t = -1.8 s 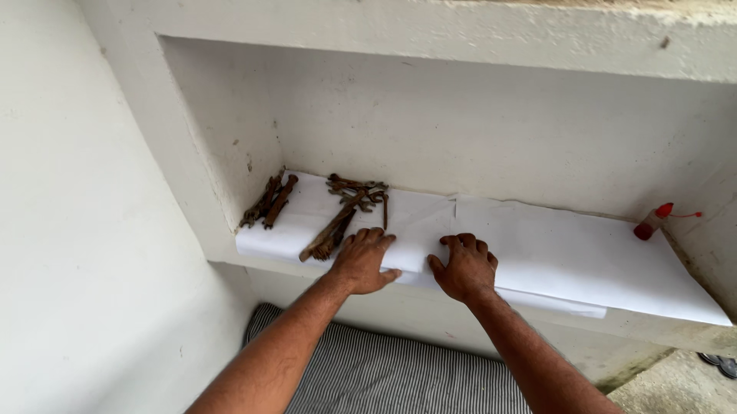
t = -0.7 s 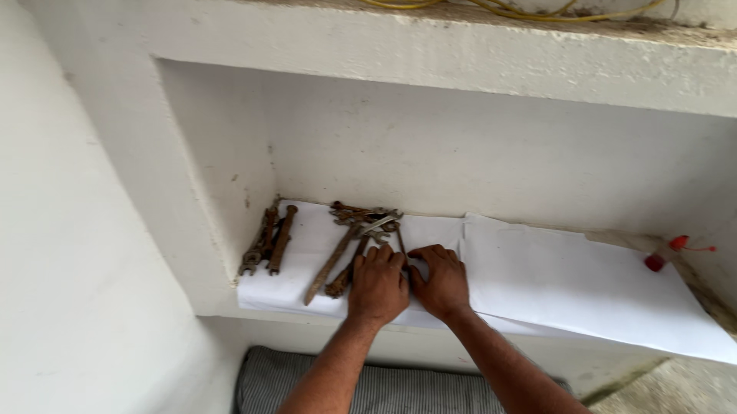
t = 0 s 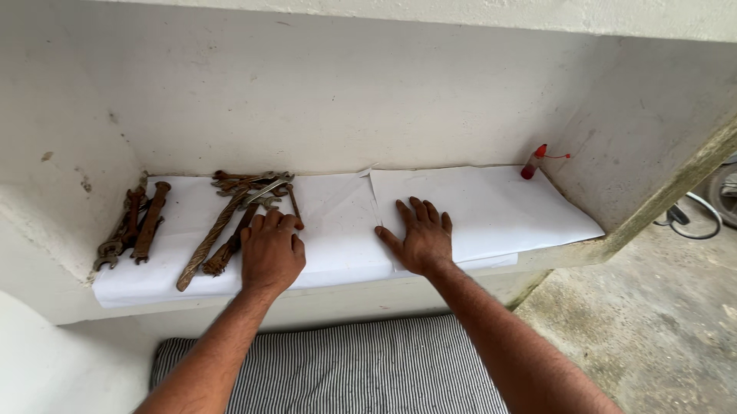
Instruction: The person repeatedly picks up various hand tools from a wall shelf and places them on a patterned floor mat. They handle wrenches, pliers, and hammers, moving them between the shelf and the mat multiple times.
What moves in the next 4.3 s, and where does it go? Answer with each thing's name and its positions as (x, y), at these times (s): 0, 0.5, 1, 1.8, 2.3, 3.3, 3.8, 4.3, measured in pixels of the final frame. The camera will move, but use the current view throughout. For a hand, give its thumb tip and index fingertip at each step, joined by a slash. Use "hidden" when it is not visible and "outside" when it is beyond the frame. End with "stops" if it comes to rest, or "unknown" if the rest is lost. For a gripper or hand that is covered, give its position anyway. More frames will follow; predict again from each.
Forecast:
long twisted rusty chisel: (212, 237) (212, 237) (212, 237) (223, 230) (223, 244) (214, 254) (218, 251) (225, 257)
long rusty nail: (295, 205) (295, 205) (295, 205) (265, 210) (276, 212) (200, 268) (228, 251) (228, 264)
left hand: (293, 241)/(295, 228) (298, 248)/(300, 234) (315, 250)/(317, 229) (279, 259)/(264, 247) (284, 242)/(276, 238) (256, 242)/(258, 214) (254, 242)/(256, 215) (268, 260)/(259, 220)
right hand: (380, 233)/(403, 203) (384, 237)/(406, 206) (328, 244)/(325, 218) (322, 229)/(326, 209) (349, 205)/(350, 179) (321, 223)/(303, 231) (324, 218)/(320, 226) (296, 251)/(283, 237)

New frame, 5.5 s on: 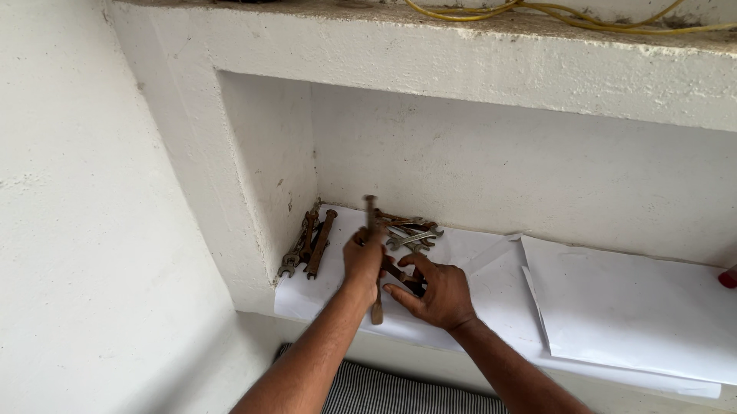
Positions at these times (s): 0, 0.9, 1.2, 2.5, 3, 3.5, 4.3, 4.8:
long twisted rusty chisel: (374, 260) (348, 291) (340, 287) (337, 285) (335, 281) (341, 279) stops
long rusty nail: hidden hidden hidden (388, 262) (359, 251) (366, 238) (370, 235) (371, 236)
thick dark rusty chisel: (400, 274) (383, 271) (369, 265) (350, 247) (345, 251) (349, 246) (354, 246) (356, 246)
bunch of metal wrenches: (410, 231) (410, 231) (410, 231) (410, 231) (410, 231) (382, 224) (380, 217) (386, 223)
left hand: (381, 231)/(383, 240) (386, 282)/(378, 284) (372, 291)/(356, 286) (361, 258)/(357, 261) (360, 242)/(357, 253) (366, 245)/(363, 250) (369, 248)/(366, 252) (371, 249)/(368, 253)
right hand: (392, 286)/(405, 270) (413, 255)/(422, 239) (440, 231)/(435, 233) (402, 223)/(386, 244) (369, 221)/(364, 238) (409, 222)/(414, 208) (388, 235)/(400, 206) (391, 238)/(404, 223)

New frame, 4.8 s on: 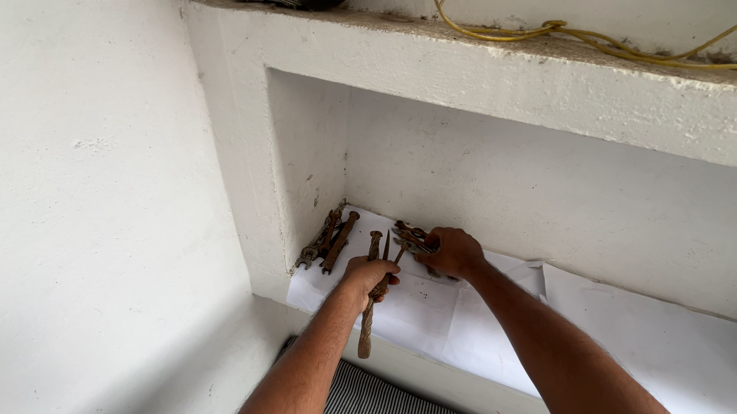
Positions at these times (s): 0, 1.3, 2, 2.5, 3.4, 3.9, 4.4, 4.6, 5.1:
long twisted rusty chisel: (370, 294) (376, 297) (374, 290) (382, 296) (420, 351) outside outside outside hidden
long rusty nail: (398, 256) (405, 261) (403, 256) (408, 263) (464, 297) outside outside hidden hidden
thick dark rusty chisel: (383, 265) (389, 269) (387, 263) (396, 270) (437, 308) outside outside outside hidden
bunch of metal wrenches: (424, 246) (433, 252) (428, 248) (429, 276) (475, 367) outside hidden hidden hidden
left hand: (397, 269)/(393, 273) (402, 274)/(398, 276) (401, 271)/(398, 275) (411, 274)/(405, 278) (458, 315)/(452, 323) outside outside unknown
right hand: (417, 261)/(431, 247) (431, 266)/(441, 250) (433, 265)/(445, 247) (422, 266)/(435, 269) (484, 327)/(481, 334) outside unknown

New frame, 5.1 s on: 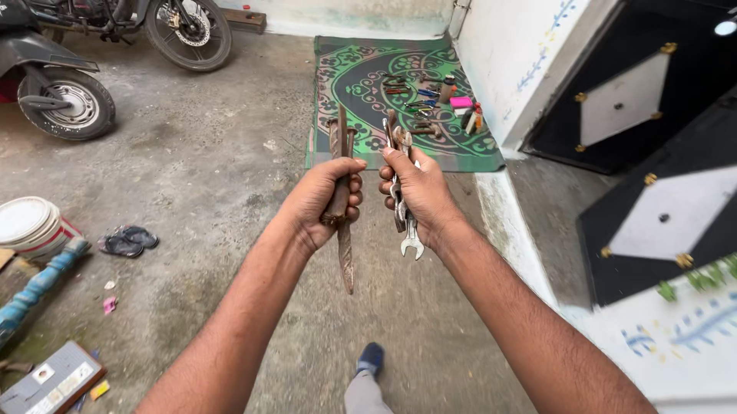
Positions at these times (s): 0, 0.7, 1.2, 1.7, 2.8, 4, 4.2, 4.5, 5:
long twisted rusty chisel: (342, 213) (316, 25) outside outside outside outside outside (408, 28) (408, 47)
long rusty nail: (350, 147) outside hidden hidden outside hidden hidden hidden hidden
thick dark rusty chisel: (340, 167) outside outside outside outside outside outside (412, 26) (414, 45)
bunch of metal wrenches: (401, 184) (360, 20) outside outside outside outside outside (421, 31) (417, 51)
left hand: (360, 160)/(354, 170) outside outside outside outside outside outside (415, 26)/(415, 28) (418, 44)/(418, 46)
right hand: (388, 149)/(388, 157) outside outside outside outside outside outside (423, 25)/(422, 29) (419, 46)/(420, 50)

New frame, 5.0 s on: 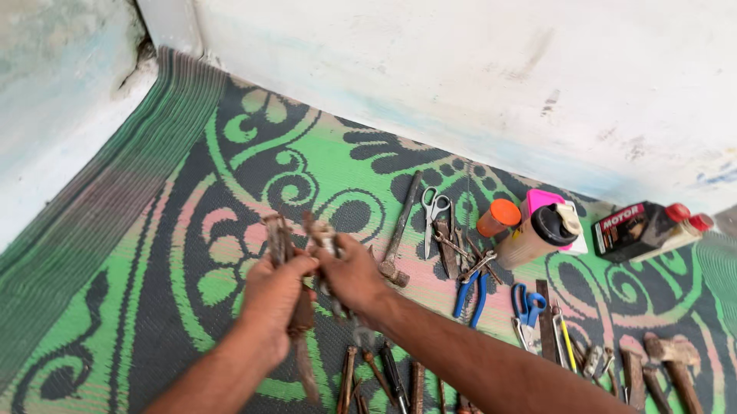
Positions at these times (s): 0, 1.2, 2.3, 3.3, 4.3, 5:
long twisted rusty chisel: (295, 322) (312, 329) (251, 342) (312, 321) (335, 248) (334, 213)
long rusty nail: hidden hidden hidden hidden (320, 221) (317, 164)
thick dark rusty chisel: (294, 279) (318, 291) (259, 310) (327, 281) (367, 222) (365, 194)
bunch of metal wrenches: (334, 276) (364, 319) (283, 278) (264, 249) stops
left hand: (314, 259)/(309, 259) (341, 283)/(331, 279) (260, 306)/(254, 305) (304, 275)/(320, 272) (334, 257)/(334, 244) (325, 189)/(332, 183)
right hand: (314, 253)/(315, 253) (363, 266)/(339, 285) (296, 265)/(304, 248) (326, 278)/(313, 278) (353, 259)/(356, 243) (352, 194)/(352, 186)

